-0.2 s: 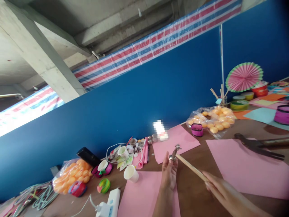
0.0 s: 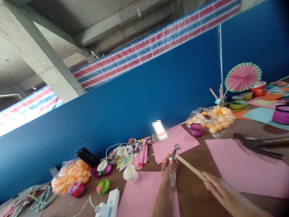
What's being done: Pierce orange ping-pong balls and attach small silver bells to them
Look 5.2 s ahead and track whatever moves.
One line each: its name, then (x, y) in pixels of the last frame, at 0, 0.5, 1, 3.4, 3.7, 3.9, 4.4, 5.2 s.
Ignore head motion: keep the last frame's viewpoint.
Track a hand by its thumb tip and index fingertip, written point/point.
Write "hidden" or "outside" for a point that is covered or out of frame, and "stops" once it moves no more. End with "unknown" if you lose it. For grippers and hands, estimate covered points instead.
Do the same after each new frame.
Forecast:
small wooden-handled hammer: (189, 165) (189, 164) (188, 164) (233, 153) stops
right hand: (209, 182)/(201, 172) (212, 187)/(202, 179) (211, 184)/(202, 176) (229, 155)/(220, 146) unknown

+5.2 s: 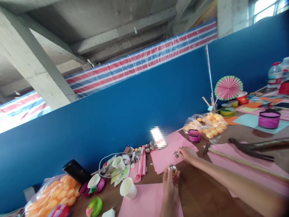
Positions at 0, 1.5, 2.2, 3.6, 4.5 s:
orange ping-pong ball with silver bells: (173, 169) (168, 169) (161, 182) (143, 198) (173, 161)
left hand: (171, 168)/(171, 166) (164, 169)/(167, 162) (162, 179)/(160, 175) (144, 194)/(144, 192) (172, 158)/(171, 155)
right hand: (181, 152)/(181, 155) (184, 156)/(183, 159) stops

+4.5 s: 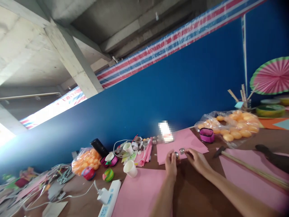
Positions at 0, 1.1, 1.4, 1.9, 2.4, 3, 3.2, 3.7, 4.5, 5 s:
orange ping-pong ball with silver bells: (175, 156) (173, 155) (169, 154) (167, 154) (167, 154) (167, 154) (167, 154) (167, 154) (167, 154) (170, 154)
smartphone with lit screen: (166, 131) (166, 131) (166, 131) (165, 131) (173, 128) (169, 129) stops
left hand: (174, 152)/(174, 150) (169, 153)/(175, 153) (164, 153)/(172, 154) (162, 153)/(168, 152) (161, 153)/(168, 153) (162, 153)/(167, 153) (162, 153)/(167, 153) (161, 152)/(168, 153) (162, 153)/(168, 153) (165, 152)/(170, 152)
right hand: (187, 153)/(185, 153) (183, 146)/(183, 143) (170, 138)/(174, 129) (162, 134)/(172, 126) (169, 131)/(179, 124) (166, 132)/(175, 124) (164, 133)/(172, 124) (164, 132)/(173, 124) (165, 130)/(175, 123) (184, 147)/(182, 143)

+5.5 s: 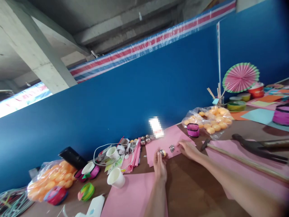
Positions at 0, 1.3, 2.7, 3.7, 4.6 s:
left hand: (159, 152)/(159, 147) (166, 153)/(162, 147) stops
right hand: (181, 146)/(177, 146) (172, 148)/(171, 149) (171, 150)/(171, 152) stops

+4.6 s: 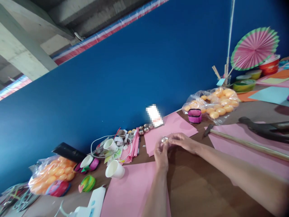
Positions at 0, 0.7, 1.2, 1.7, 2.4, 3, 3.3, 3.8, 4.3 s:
left hand: (166, 142)/(161, 135) (167, 143)/(162, 136) (167, 142)/(162, 135) (166, 142)/(163, 136) (166, 143)/(162, 135) (165, 143)/(164, 136) (166, 142)/(165, 137) (167, 143)/(166, 140) (168, 144)/(167, 140)
right hand: (170, 141)/(169, 143) (169, 141)/(170, 143) (169, 141)/(171, 139) (169, 139)/(169, 138) (169, 144)/(164, 138) stops

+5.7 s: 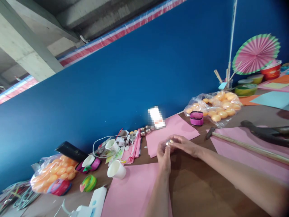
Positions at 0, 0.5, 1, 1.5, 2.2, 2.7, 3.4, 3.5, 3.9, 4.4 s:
left hand: (168, 145)/(168, 141) (167, 144)/(166, 140) (165, 143)/(163, 139) (167, 144)/(164, 138) (168, 144)/(166, 139) (166, 144)/(165, 138) (169, 144)/(164, 139) (169, 144)/(165, 139) (169, 145)/(165, 139) (168, 144)/(162, 138)
right hand: (171, 144)/(167, 140) (171, 147)/(167, 141) (177, 134)/(174, 131) (180, 137)/(176, 138) (180, 135)/(179, 137) (180, 135)/(179, 137) (178, 135)/(178, 139) (177, 136)/(177, 139) (178, 137)/(176, 138) (173, 139)/(172, 140)

